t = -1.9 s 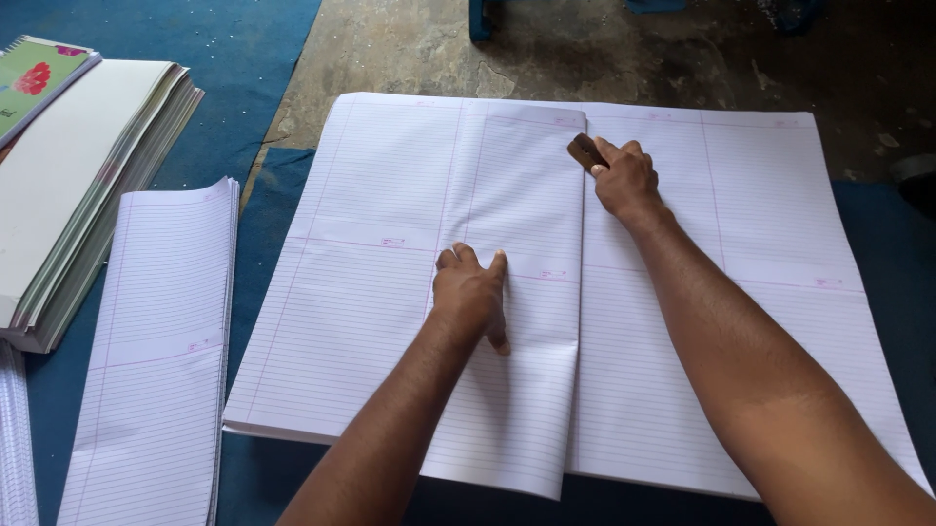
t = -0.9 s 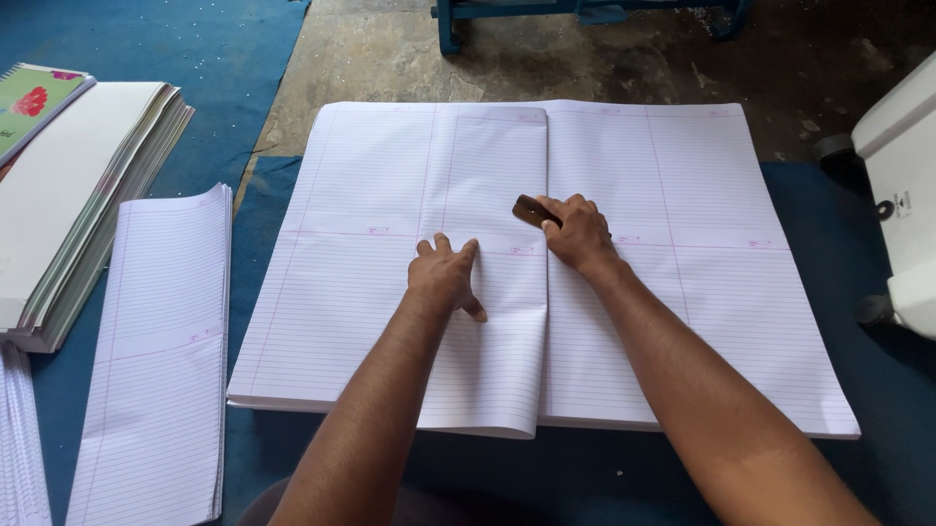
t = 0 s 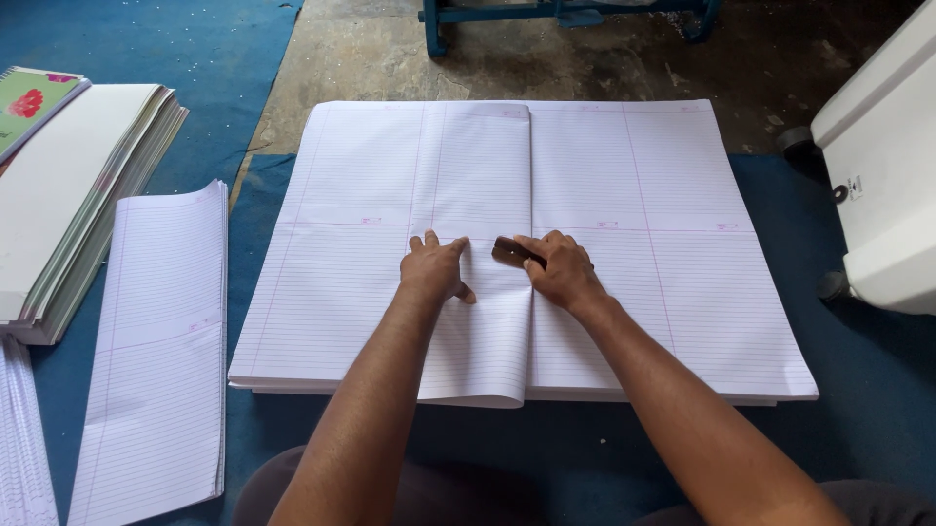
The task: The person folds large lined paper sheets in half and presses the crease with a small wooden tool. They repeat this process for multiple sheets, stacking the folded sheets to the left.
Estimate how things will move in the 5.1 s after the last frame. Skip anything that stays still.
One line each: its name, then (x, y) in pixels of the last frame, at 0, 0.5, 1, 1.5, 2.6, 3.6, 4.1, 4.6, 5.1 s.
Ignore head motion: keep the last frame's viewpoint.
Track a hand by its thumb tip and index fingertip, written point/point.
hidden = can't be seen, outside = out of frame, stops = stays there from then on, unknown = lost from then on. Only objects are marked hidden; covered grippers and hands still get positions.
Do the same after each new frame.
small dark wooden creasing tool: (515, 253) (516, 280) (520, 316) (520, 337) (528, 312) (525, 380) (529, 392) (579, 327) (761, 294)
left hand: (470, 306)/(464, 238) (471, 305)/(465, 237) (472, 308)/(465, 240) (471, 304)/(463, 240) (504, 304)/(481, 251) (506, 295)/(482, 248) unknown
right hand: (530, 266)/(520, 239) (534, 293)/(519, 265) (536, 328)/(521, 300) (539, 348)/(521, 321) (544, 326)/(526, 295) (546, 387)/(518, 363) (549, 397)/(520, 376) (597, 336)/(573, 306) (768, 288)/(756, 256)

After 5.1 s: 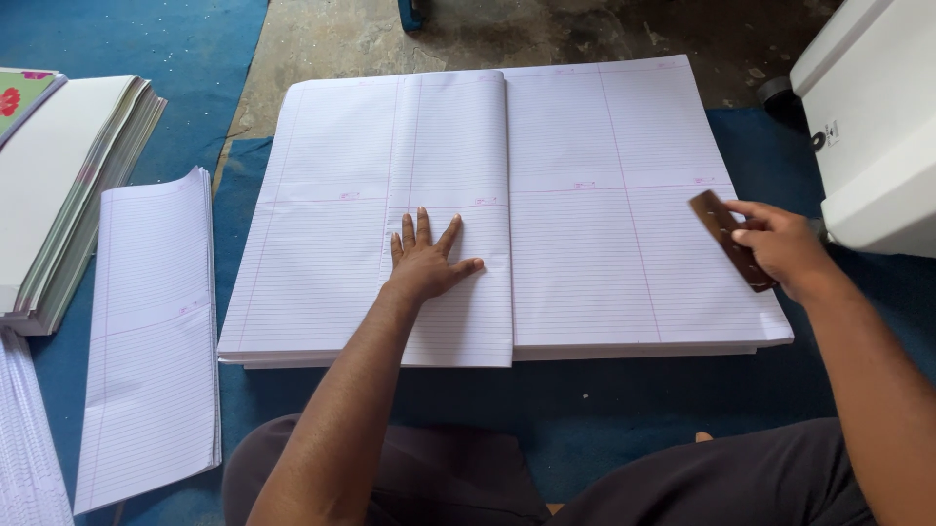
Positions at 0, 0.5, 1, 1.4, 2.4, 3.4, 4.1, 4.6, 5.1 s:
small dark wooden creasing tool: (730, 240) (767, 262) hidden hidden hidden hidden hidden hidden hidden
folded bundle of lined sheets: (450, 213) (447, 214) (446, 214) (444, 212) (436, 218) (520, 156) (476, 206) (469, 221) (407, 220)
left hand: (483, 262)/(458, 218) (480, 263)/(455, 219) (480, 264)/(455, 221) (484, 258)/(452, 223) (483, 253)/(468, 214) (507, 159)/(511, 151) (435, 203)/(436, 195) (432, 254)/(416, 236) (361, 248)/(351, 217)
right hand: (736, 233)/(724, 203) (778, 261)/(779, 240) (776, 267)/(773, 260) (711, 226)/(712, 210) (572, 277)/(568, 265) (560, 238)/(551, 258) (534, 264)/(545, 264) (520, 286)/(530, 267) (444, 290)/(459, 261)

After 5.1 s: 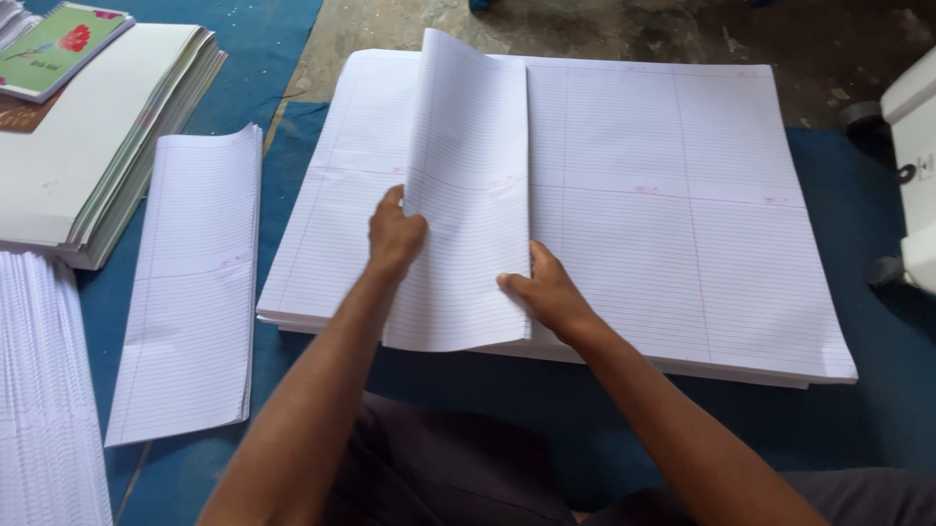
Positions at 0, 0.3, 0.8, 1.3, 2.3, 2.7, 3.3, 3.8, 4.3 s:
folded bundle of lined sheets: (465, 202) (375, 181) (228, 206) (174, 275) (208, 295) (207, 295) (196, 278) stops
left hand: (416, 224)/(407, 192) (326, 212)/(315, 176) (170, 250)/(156, 212) (125, 320)/(106, 289) (165, 338)/(132, 326) (168, 340)/(134, 325) (202, 267)/(177, 243) (356, 226)/(346, 194) (491, 247)/(490, 222)
right hand: (499, 277)/(514, 249) (410, 265)/(424, 238) (266, 294)/(290, 257) (208, 359)/(233, 322) (245, 392)/(282, 341) (239, 407)/(280, 341) (223, 330)/(216, 288) (377, 246)/(377, 206) (535, 244)/(539, 209)

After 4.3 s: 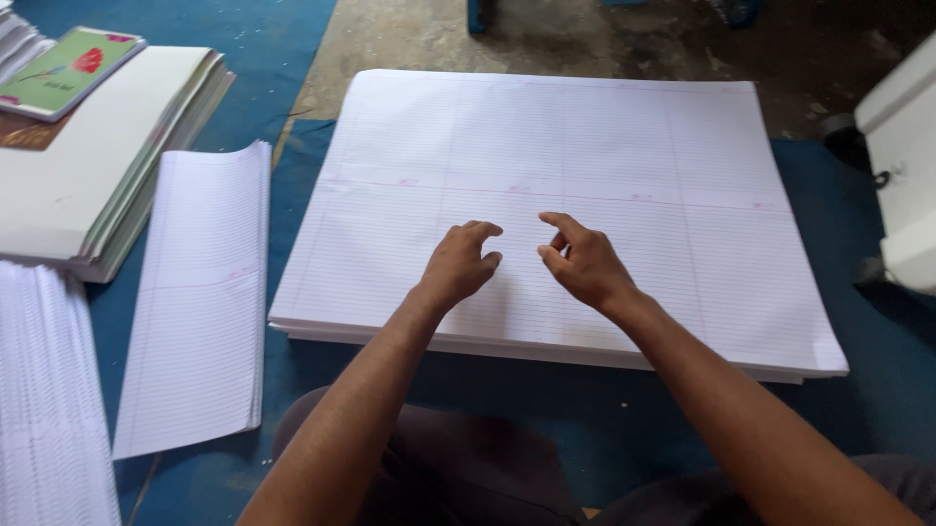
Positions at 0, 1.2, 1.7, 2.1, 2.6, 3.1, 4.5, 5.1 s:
left hand: (499, 256)/(498, 232) (712, 297)/(708, 280) (705, 302)/(703, 289) (728, 304)/(719, 289) (820, 304)/(780, 318) (798, 306)/(781, 318) (793, 302)/(782, 311) (797, 297)/(773, 313)
right hand: (543, 252)/(546, 219) (805, 323)/(823, 327) (805, 322)/(831, 320) (839, 277)/(833, 302) (851, 260)/(822, 285) (848, 261)/(821, 285) (812, 289)/(811, 289) (813, 288)/(807, 286)

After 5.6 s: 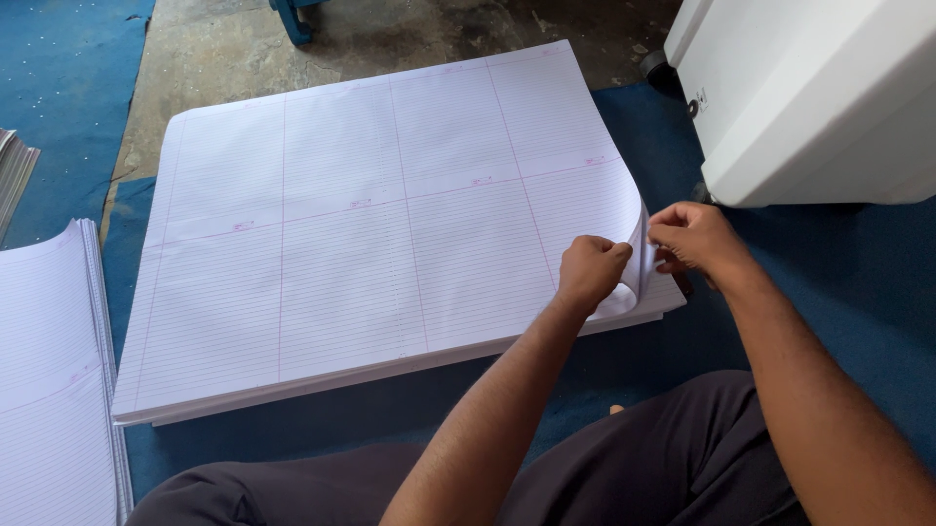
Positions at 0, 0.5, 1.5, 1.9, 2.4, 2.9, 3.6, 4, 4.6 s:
left hand: (624, 249)/(624, 264) (636, 239)/(632, 261) (599, 225)/(597, 228) (554, 190)/(573, 204) (527, 171)/(560, 186) (523, 166)/(554, 180) (574, 163)/(572, 175) (582, 168)/(575, 173) (592, 182)/(560, 163)
right hand: (649, 232)/(654, 227) (654, 250)/(657, 272) (659, 276)/(671, 294) (607, 306)/(618, 308) (643, 310)/(668, 319) (654, 311)/(677, 320) stops

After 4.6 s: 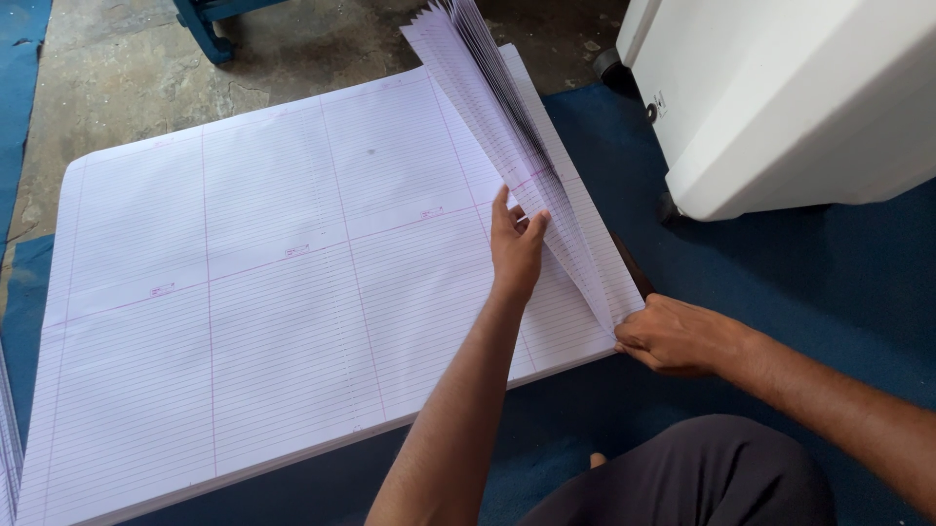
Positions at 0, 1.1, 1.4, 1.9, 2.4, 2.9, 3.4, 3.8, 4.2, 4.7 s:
left hand: (543, 210)/(509, 188) (536, 210)/(539, 195) (550, 201)/(541, 198) (547, 207)/(550, 209) (549, 206)/(551, 219) (552, 226)/(546, 199) (553, 206)/(551, 205) (548, 209)/(554, 214) (544, 210)/(550, 220) (539, 207)/(545, 219)
right hand: (617, 351)/(640, 355) (615, 351)/(638, 353) (615, 350)/(637, 353) (615, 351)/(638, 355) (615, 352)/(640, 356) (616, 352)/(640, 356) (613, 353)/(639, 358) (615, 353)/(640, 358) (619, 349)/(643, 357) (601, 325)/(651, 318)

